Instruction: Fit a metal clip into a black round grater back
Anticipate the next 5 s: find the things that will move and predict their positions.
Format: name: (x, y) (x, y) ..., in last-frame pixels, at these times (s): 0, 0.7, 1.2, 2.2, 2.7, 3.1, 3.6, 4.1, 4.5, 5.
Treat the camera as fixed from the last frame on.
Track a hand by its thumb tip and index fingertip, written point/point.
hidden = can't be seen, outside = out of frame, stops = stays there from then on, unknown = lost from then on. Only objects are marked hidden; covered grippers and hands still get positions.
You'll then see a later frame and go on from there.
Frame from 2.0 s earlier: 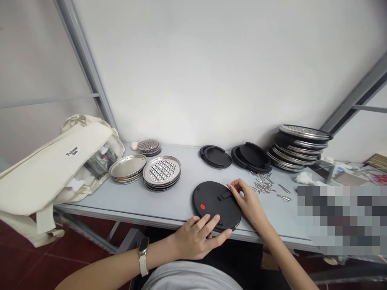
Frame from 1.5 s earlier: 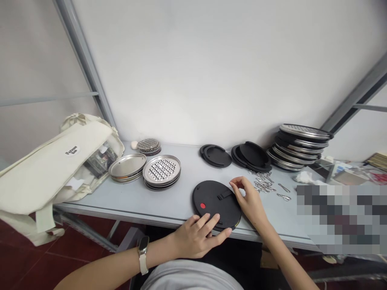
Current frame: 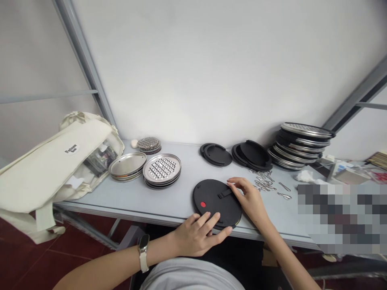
right hand: (230, 183)/(228, 183) (230, 183)/(230, 188) stops

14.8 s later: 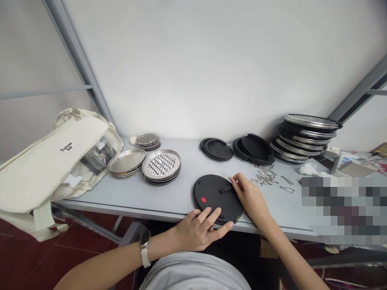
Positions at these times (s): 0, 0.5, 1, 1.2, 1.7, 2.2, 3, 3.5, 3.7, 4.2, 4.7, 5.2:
right hand: (232, 178)/(233, 185) (231, 178)/(231, 180) (230, 179)/(230, 183) (230, 179)/(230, 183) (230, 179)/(226, 181) (230, 179)/(230, 182) (230, 179)/(234, 187) stops

